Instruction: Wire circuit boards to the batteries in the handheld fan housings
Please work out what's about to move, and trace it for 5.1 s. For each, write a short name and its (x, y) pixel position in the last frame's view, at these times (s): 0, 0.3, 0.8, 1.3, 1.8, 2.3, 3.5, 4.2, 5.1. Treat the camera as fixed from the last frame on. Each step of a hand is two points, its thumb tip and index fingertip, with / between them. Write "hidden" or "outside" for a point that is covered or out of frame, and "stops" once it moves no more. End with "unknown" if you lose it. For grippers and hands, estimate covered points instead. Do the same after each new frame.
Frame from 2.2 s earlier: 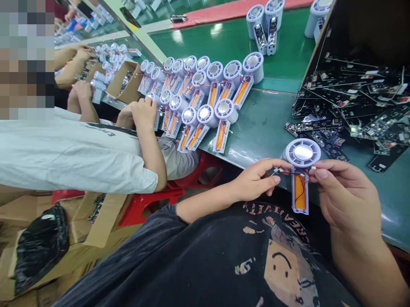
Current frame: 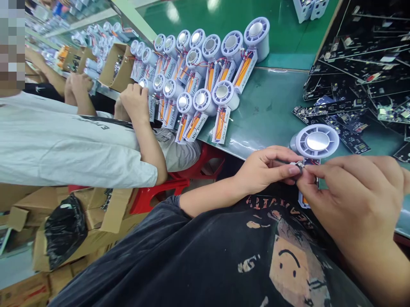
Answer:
small black circuit board: (295, 165) (296, 166) (290, 160) (287, 166) (286, 163) (293, 173) (294, 169) (297, 167) (289, 174)
left hand: (306, 172)/(303, 164) (309, 176)/(308, 168) (297, 161)/(295, 154) (309, 176)/(302, 175) (314, 165)/(299, 170) (308, 178)/(310, 177) (314, 174)/(311, 173) (307, 177)/(303, 164) (305, 179)/(318, 172)
right hand: (307, 169)/(314, 183) (306, 169)/(314, 184) (323, 177)/(323, 168) (309, 178)/(312, 180) (312, 175)/(314, 177) (315, 180)/(311, 180) (316, 170)/(316, 171) (310, 174)/(313, 181) (314, 170)/(314, 174)

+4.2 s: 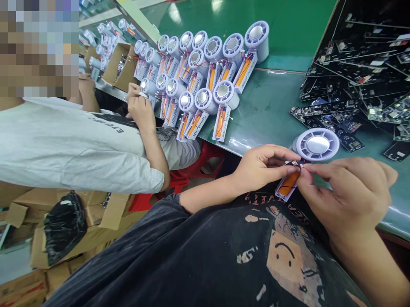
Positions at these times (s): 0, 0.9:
small black circuit board: (292, 164) (285, 170)
left hand: (301, 172)/(298, 160) (299, 174)/(311, 168)

